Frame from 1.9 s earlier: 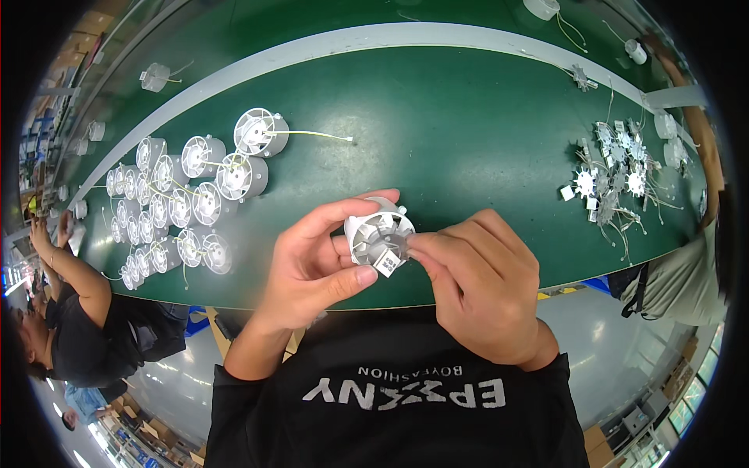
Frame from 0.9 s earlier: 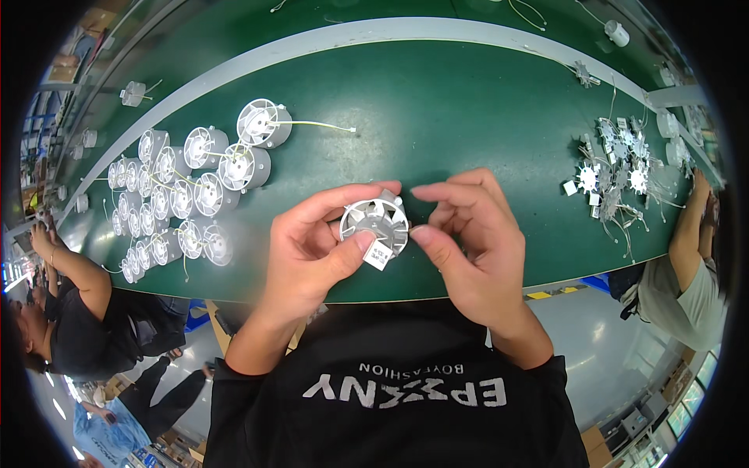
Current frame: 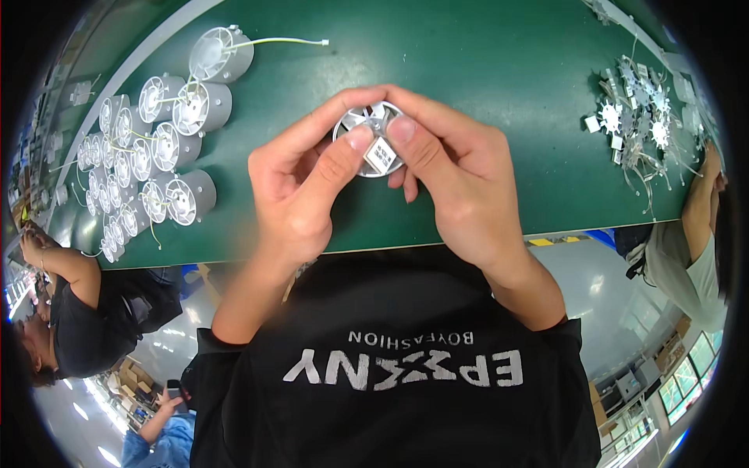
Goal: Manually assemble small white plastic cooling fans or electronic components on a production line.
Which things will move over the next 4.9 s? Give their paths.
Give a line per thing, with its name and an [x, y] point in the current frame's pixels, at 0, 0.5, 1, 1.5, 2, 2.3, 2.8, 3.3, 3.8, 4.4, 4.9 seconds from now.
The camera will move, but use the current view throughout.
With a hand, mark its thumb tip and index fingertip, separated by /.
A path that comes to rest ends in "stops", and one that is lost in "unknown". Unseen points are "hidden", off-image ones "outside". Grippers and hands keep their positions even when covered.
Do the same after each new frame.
white round plastic housing: [371, 138] [365, 149] [341, 144] [214, 36] hidden hidden hidden hidden hidden hidden hidden
grey star-shaped wired insert: [372, 139] [367, 150] [338, 147] [200, 32] hidden hidden hidden hidden hidden hidden hidden
white round plastic housing: hidden hidden hidden hidden hidden hidden hidden hidden [418, 123] [388, 127] [401, 65]
grey star-shaped wired insert: [599, 9] [599, 9] [599, 9] [599, 9] [599, 9] [599, 9] [599, 9] [599, 9] [599, 9] [599, 9] outside
left hand: [359, 138]/[374, 94] [355, 148]/[367, 96] [303, 129]/[334, 79] [174, 27]/outside outside unknown
right hand: [394, 124]/[368, 106] [379, 129]/[360, 107] [413, 147]/[407, 132] [461, 155]/[479, 92] [509, 190]/[522, 161] [525, 186]/[528, 176] [534, 175]/[539, 157] [536, 102]/[554, 48] [480, 75]/[470, 75] [575, 79]/[568, 54] outside

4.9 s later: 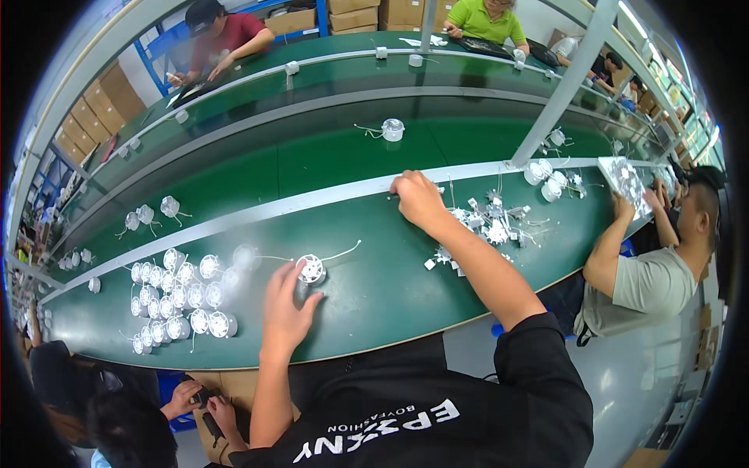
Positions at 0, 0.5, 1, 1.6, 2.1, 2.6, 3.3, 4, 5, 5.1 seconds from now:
white round plastic housing: [310, 270] [310, 270] [310, 270] [310, 270] [310, 270] [310, 270] [310, 270] [327, 278] [323, 285] [323, 285]
grey star-shaped wired insert: [396, 190] hidden hidden [292, 279] [317, 283] [313, 297] [329, 296] [334, 281] [329, 290] [328, 290]
left hand: [318, 295]/[303, 264] [297, 293]/[293, 268] [292, 305]/[288, 281] [299, 290]/[303, 258] [307, 279]/[316, 260] [299, 297]/[303, 270] [325, 299]/[327, 282] [340, 300]/[317, 253] [325, 302]/[319, 268] [327, 300]/[321, 269]
right hand: [407, 194]/[394, 187] [401, 207]/[400, 203] [396, 209]/[396, 208] [349, 234]/[341, 219] [329, 286]/[316, 250] [327, 288]/[309, 264] [349, 292]/[345, 286] [353, 281]/[352, 273] [352, 294]/[345, 285] [349, 292]/[344, 285]

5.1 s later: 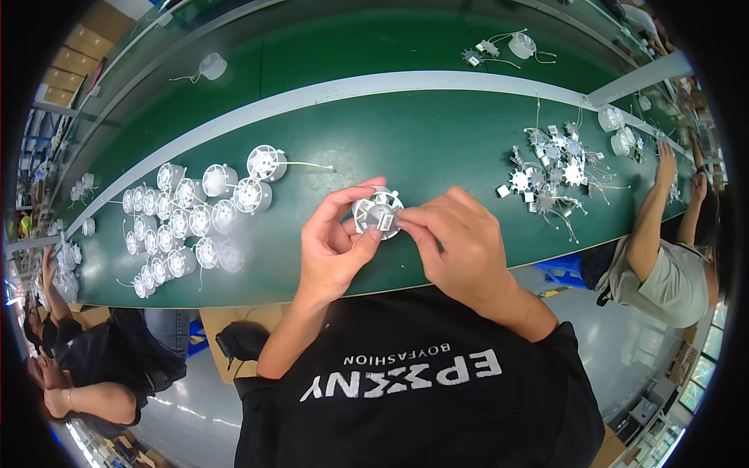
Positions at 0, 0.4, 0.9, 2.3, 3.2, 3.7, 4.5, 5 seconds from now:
left hand: [379, 231]/[372, 187] [375, 235]/[368, 191] [379, 214]/[377, 173] [375, 221]/[377, 198] [368, 217]/[368, 198] [366, 213]/[366, 196] [375, 215]/[376, 196] [389, 229]/[382, 217]
right hand: [410, 223]/[408, 216] [419, 219]/[416, 186] [398, 216]/[384, 180] [383, 215]/[367, 200] [379, 209]/[371, 202] [378, 205]/[372, 198] [381, 213]/[388, 200] [397, 221]/[389, 215]

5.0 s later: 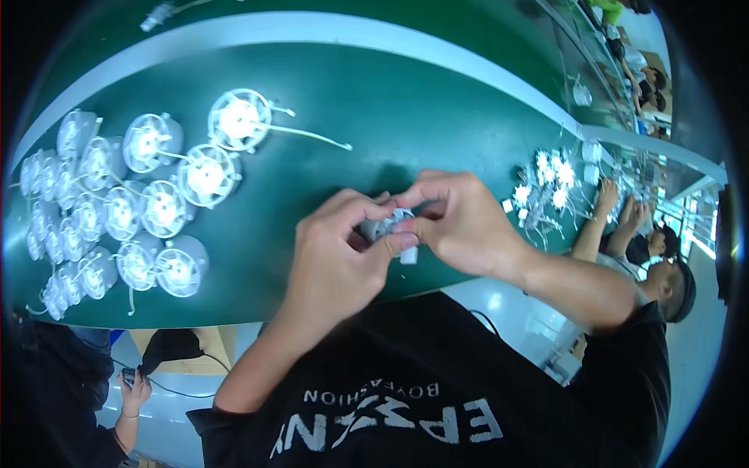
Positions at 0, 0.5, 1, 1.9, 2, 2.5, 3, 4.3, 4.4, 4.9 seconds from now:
white round plastic housing: [389, 227] [375, 334] [348, 331] [334, 321] [350, 326] [288, 266] [337, 357] hidden hidden hidden
grey star-shaped wired insert: [397, 227] [399, 222] [398, 219] [399, 212] [408, 216] [414, 224] [405, 231] hidden hidden hidden
left hand: [398, 235]/[388, 217] [400, 232]/[394, 196] [403, 242]/[396, 195] [410, 223]/[396, 189] [423, 222]/[405, 193] [420, 228]/[404, 191] [406, 252]/[401, 193] unknown
right hand: [405, 224]/[394, 213] [397, 217]/[399, 199] [394, 218]/[403, 196] [398, 207]/[398, 196] [407, 208]/[410, 195] [413, 218]/[407, 207] [408, 205]/[400, 195] [464, 248]/[456, 233] [463, 249]/[457, 234] [451, 254]/[446, 236]

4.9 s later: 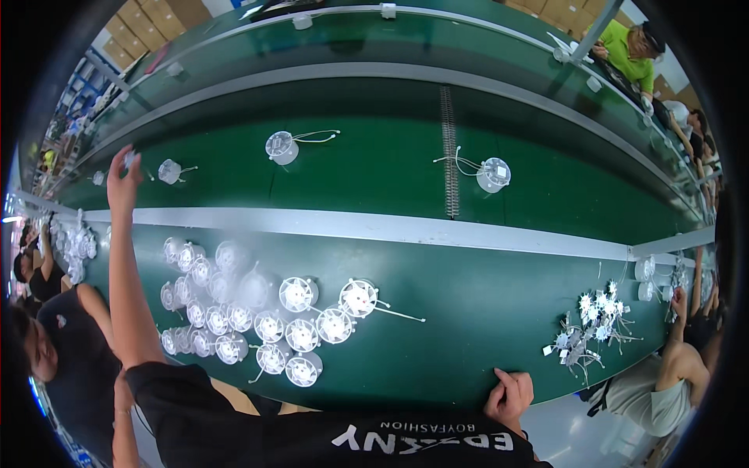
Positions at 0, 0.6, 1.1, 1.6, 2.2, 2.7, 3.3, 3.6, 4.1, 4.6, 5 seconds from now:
grey star-shaped wired insert: [130, 159] [526, 338] [526, 338] [521, 335] [526, 347] [475, 428] [458, 422] [459, 426] [441, 430] [416, 422] [412, 411]
white round housing with wired insert: [493, 174] [493, 174] [427, 166] [224, 359] stops
left hand: [137, 158]/[132, 148] [467, 252]/[506, 241] [398, 172]/[418, 135] [492, 316]/[516, 301] [498, 347]/[518, 321] [467, 421]/[471, 381] [434, 404]/[445, 373] [432, 407]/[450, 374] [423, 418]/[434, 388] [408, 407]/[410, 377] [322, 378]/[294, 361]
right hand: [503, 384]/[499, 371] [501, 378]/[498, 367] [503, 387]/[502, 385] [494, 371]/[501, 364] [522, 369]/[526, 357] [463, 395]/[457, 365] [467, 383]/[470, 387] [474, 384]/[476, 392] [448, 392]/[444, 391] [436, 400]/[432, 395] [429, 387]/[429, 387]

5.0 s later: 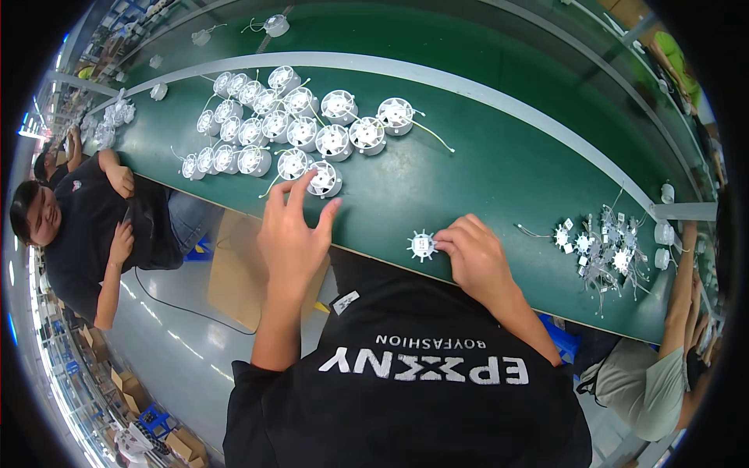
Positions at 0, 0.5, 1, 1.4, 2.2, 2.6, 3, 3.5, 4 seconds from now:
grey star-shaped wired insert: [421, 246] [427, 241] [485, 229] [502, 218] [449, 223] [443, 224] [449, 221] [477, 43] hidden
white round plastic housing: [324, 179] [396, 224] [441, 226] [447, 219] [448, 221] [448, 221] [457, 219] [476, 42] [450, 22]
left hand: [333, 202]/[310, 171] [410, 242]/[400, 202] [441, 255]/[441, 198] [450, 255]/[449, 192] [442, 251]/[446, 192] [437, 240]/[444, 192] [447, 236]/[454, 194] [475, 45]/[469, 22] [461, 58]/[467, 32]
right hand: [441, 242]/[442, 238] [439, 243]/[432, 243] [475, 229]/[471, 232] [494, 227]/[490, 224] [473, 237]/[476, 227] [472, 240]/[476, 229] [472, 231]/[476, 205] [556, 241]/[563, 223] [534, 252]/[538, 246]

